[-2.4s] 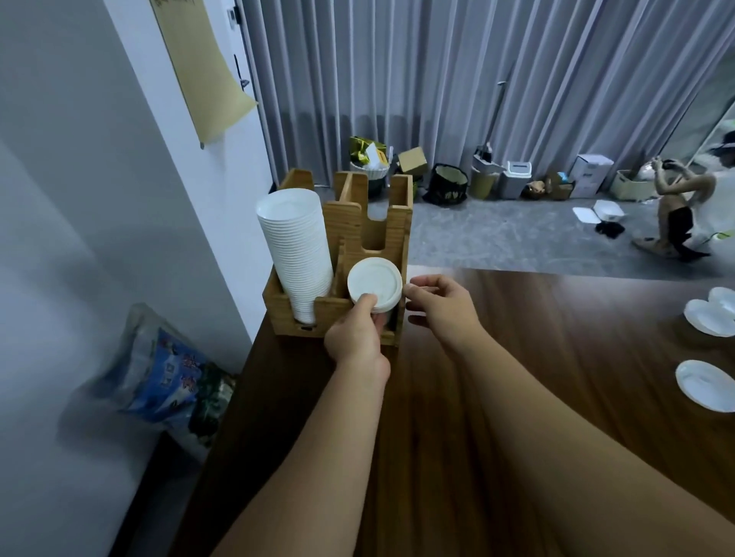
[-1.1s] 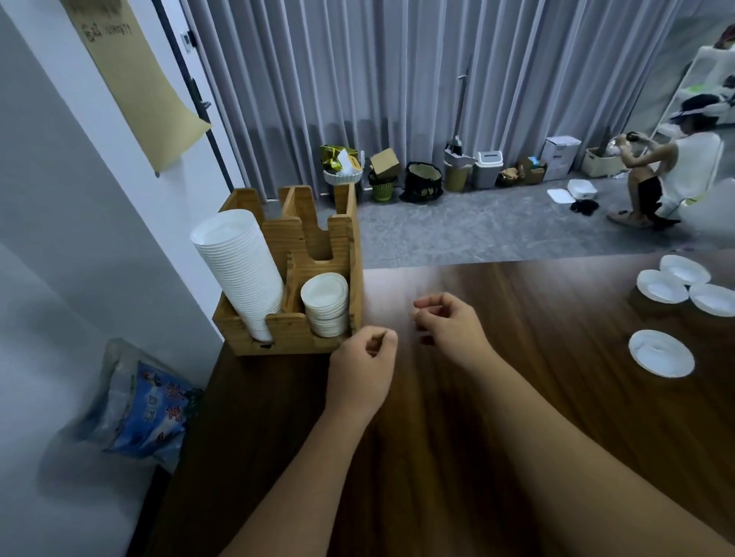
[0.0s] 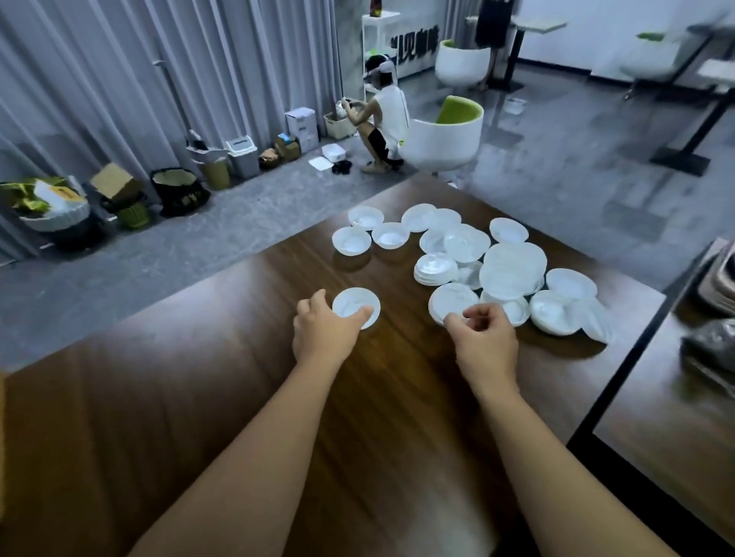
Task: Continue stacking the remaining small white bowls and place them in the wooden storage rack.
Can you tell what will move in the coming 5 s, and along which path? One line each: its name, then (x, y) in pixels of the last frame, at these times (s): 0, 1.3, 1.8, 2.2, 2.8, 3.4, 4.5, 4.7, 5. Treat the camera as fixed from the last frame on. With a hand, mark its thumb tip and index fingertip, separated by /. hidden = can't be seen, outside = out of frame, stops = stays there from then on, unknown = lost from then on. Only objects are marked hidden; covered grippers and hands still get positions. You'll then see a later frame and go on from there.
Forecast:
small white bowl: (356, 307) (357, 316) (365, 329) (367, 340) hidden hidden hidden hidden hidden
small white bowl: (452, 302) (412, 316) (403, 328) (388, 340) (372, 328) (385, 329) (452, 334) (432, 336) (432, 334)
small white bowl: hidden (456, 302) (456, 302) (456, 302) (456, 302) (456, 302) (381, 305) (402, 317) (410, 323)
left hand: (367, 304)/(321, 289) (341, 316)/(347, 298) (353, 326)/(349, 311) (365, 320)/(362, 312) (362, 333)/(358, 312) (370, 308)/(368, 310) (369, 311)/(371, 297) (385, 320)/(399, 296) (395, 315)/(395, 307)
right hand: (451, 317)/(462, 316) (418, 329)/(427, 308) (421, 339)/(407, 325) (404, 341)/(383, 325) (394, 324)/(389, 310) (405, 328)/(403, 317) (469, 326)/(468, 318) (446, 323)/(444, 315) (445, 321)/(440, 315)

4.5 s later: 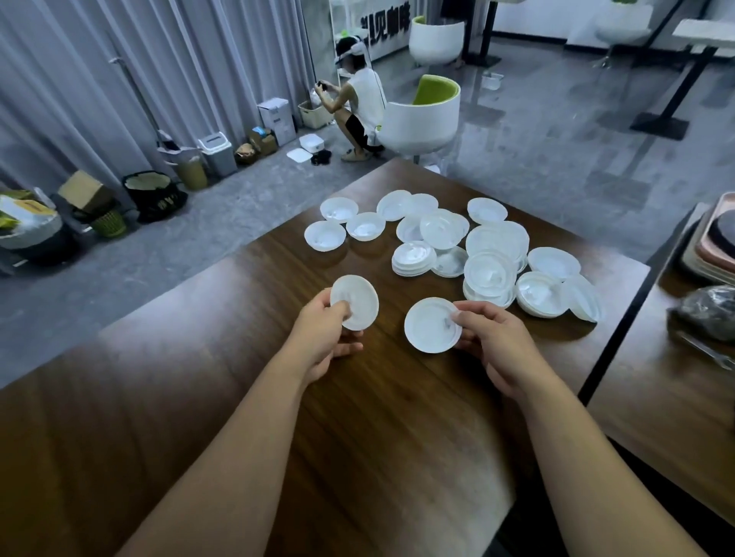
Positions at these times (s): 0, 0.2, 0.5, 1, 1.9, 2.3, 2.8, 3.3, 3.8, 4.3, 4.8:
small white bowl: (433, 325) (412, 329) (413, 328) hidden hidden hidden hidden hidden hidden hidden hidden
small white bowl: (355, 302) (376, 314) (385, 320) (397, 326) (404, 317) (413, 306) (413, 309) (411, 312) (407, 315) (414, 318) hidden
small white bowl: (413, 254) (413, 254) (413, 254) (413, 254) (413, 254) (413, 254) (383, 280) (341, 314) (331, 309) (380, 307) (406, 304)
short stack of small white bowls: (413, 265) (413, 265) (413, 265) (413, 265) (413, 265) (413, 265) (381, 290) (339, 323) (379, 338) stops
left hand: (346, 308)/(348, 293) (363, 317)/(376, 290) (373, 310)/(372, 302) (396, 312)/(380, 296) (389, 307)/(390, 284) (384, 257)/(393, 246) (385, 305)/(375, 294) (350, 340)/(335, 285) (323, 299)/(337, 293) (378, 304)/(369, 278) (405, 294)/(389, 284)
right hand: (450, 315)/(449, 307) (426, 314)/(424, 306) (424, 313)/(419, 306) (418, 315)/(417, 306) (425, 318)/(421, 303) (430, 311)/(428, 297) (431, 313)/(429, 299) (429, 315)/(428, 300) (427, 315)/(426, 300) (429, 314)/(422, 302) (437, 306)/(426, 295)

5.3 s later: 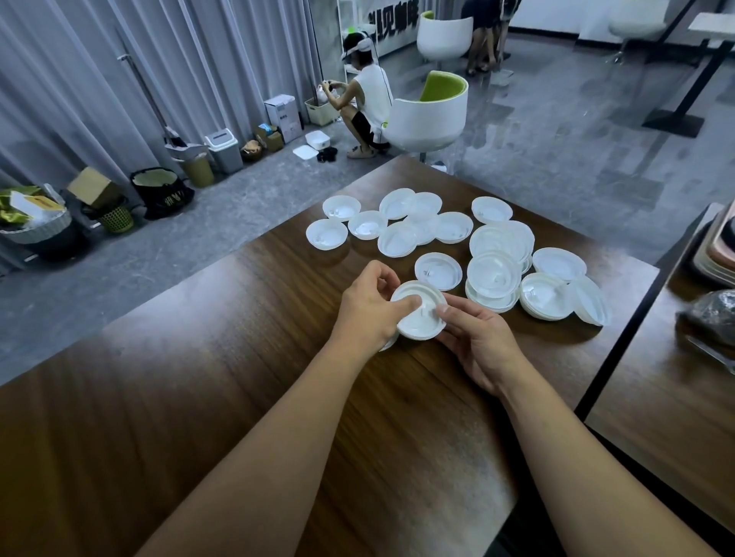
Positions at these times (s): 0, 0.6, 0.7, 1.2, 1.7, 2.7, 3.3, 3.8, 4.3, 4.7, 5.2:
short stack of small white bowls: (388, 342) (375, 327) (370, 325) (355, 301) (406, 301) (396, 326) (189, 390) outside outside outside outside
left hand: (418, 296)/(396, 285) (384, 354)/(383, 309) (382, 351)/(373, 305) (333, 277)/(336, 304) (386, 288)/(378, 296) (389, 310)/(375, 298) (194, 352)/(194, 337) outside outside outside outside
right hand: (438, 306)/(427, 296) (435, 307)/(434, 295) (435, 308)/(434, 295) (435, 307)/(434, 295) (440, 302)/(432, 293) (425, 304)/(415, 307) (267, 341)/(258, 344) (7, 450)/(12, 451) outside outside outside

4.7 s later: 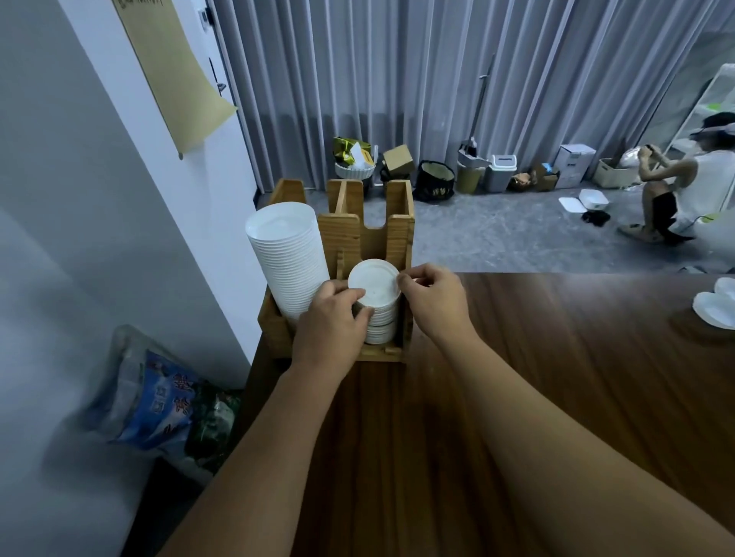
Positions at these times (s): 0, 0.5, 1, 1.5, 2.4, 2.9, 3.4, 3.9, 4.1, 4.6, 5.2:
short stack of small white bowls: (374, 284) (375, 286) (378, 294) (384, 291) (396, 296) hidden hidden hidden hidden hidden hidden
small white bowl: (714, 310) (714, 310) (714, 310) (714, 310) (714, 310) (714, 310) (714, 310) (705, 349) (692, 363) (679, 368) (688, 354)
left hand: (369, 302)/(358, 282) (379, 318)/(390, 276) (375, 320)/(393, 288) (378, 309)/(394, 279) (651, 377)/(657, 368) outside (734, 333)/(725, 301) (732, 372)/(709, 364) (720, 389)/(697, 378) (667, 345)/(638, 323) (679, 349)/(690, 330)
right hand: (402, 271)/(401, 276) (415, 279)/(409, 280) (411, 282)/(407, 280) (431, 291)/(425, 289) (725, 400)/(728, 388) outside outside outside outside outside outside

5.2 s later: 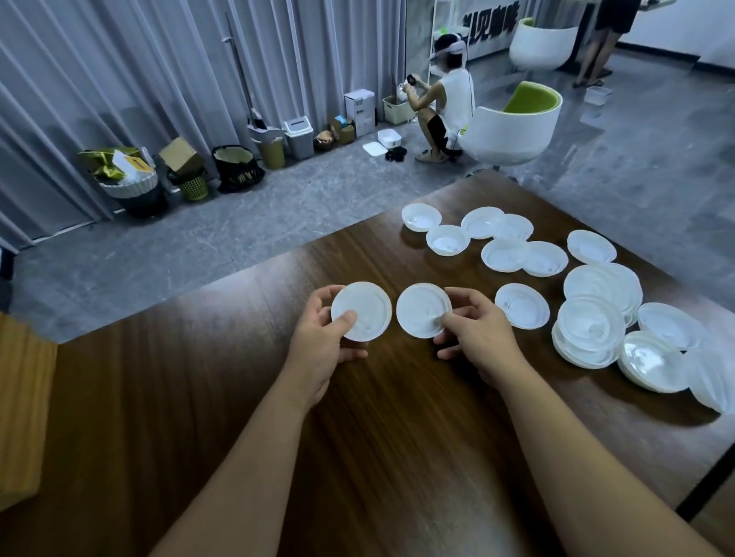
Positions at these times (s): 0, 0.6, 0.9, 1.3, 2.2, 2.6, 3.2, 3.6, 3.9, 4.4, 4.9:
small white bowl: (361, 311) (399, 314) (404, 318) (405, 321) (436, 338) (507, 360) (504, 360) (503, 360) (503, 359) (508, 363) hidden
small white bowl: (424, 310) (427, 316) (435, 323) hidden hidden hidden hidden hidden hidden hidden hidden
small white bowl: (523, 306) (523, 306) (523, 306) (523, 306) (523, 306) (523, 306) (471, 306) (431, 328) (431, 332) (474, 342) (506, 346)
left hand: (351, 311)/(344, 291) (387, 314)/(377, 334) (391, 320)/(381, 346) (392, 323)/(387, 354) (420, 332)/(415, 323) (474, 295)/(474, 288) (454, 310)/(454, 292) (410, 329)/(380, 329) (424, 329)/(421, 309) (465, 345)/(451, 335) (492, 340)/(477, 340)
right hand: (438, 318)/(440, 297) (435, 324)/(431, 309) (433, 329)/(428, 312) (427, 329)/(419, 316) (457, 339)/(450, 337) (522, 360)/(522, 361) (520, 361)/(519, 359) (518, 360)/(518, 357) (519, 361)/(519, 358) (519, 365)/(524, 362) (547, 358)/(531, 352)

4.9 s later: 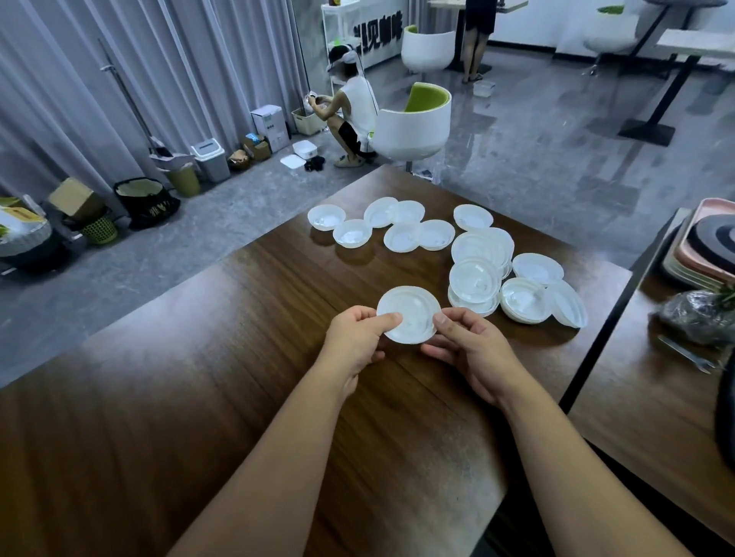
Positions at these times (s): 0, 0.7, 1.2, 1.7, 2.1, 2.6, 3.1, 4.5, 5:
small white bowl: (407, 314) (426, 320) (464, 347) (462, 330) hidden hidden hidden hidden hidden
small white bowl: (474, 280) (474, 280) (474, 280) (442, 282) (442, 319) (442, 324) (401, 320) (381, 329) hidden
small white bowl: hidden hidden (477, 296) (477, 296) (477, 296) (477, 296) (477, 296) (407, 320) (390, 322)
left hand: (395, 311)/(384, 315) (422, 319)/(412, 307) (467, 273)/(443, 260) (429, 293)/(418, 287) (428, 328)/(424, 302) (432, 316)/(435, 315) (393, 318)/(391, 308) (381, 306)/(381, 299) (377, 328)/(379, 298)
right hand: (436, 315)/(429, 314) (440, 327)/(439, 323) (479, 349)/(477, 349) (476, 333)/(477, 335) (472, 319)/(462, 324) (448, 346)/(450, 325) (471, 320)/(476, 300) (415, 333)/(423, 306) (415, 315)/(414, 295)

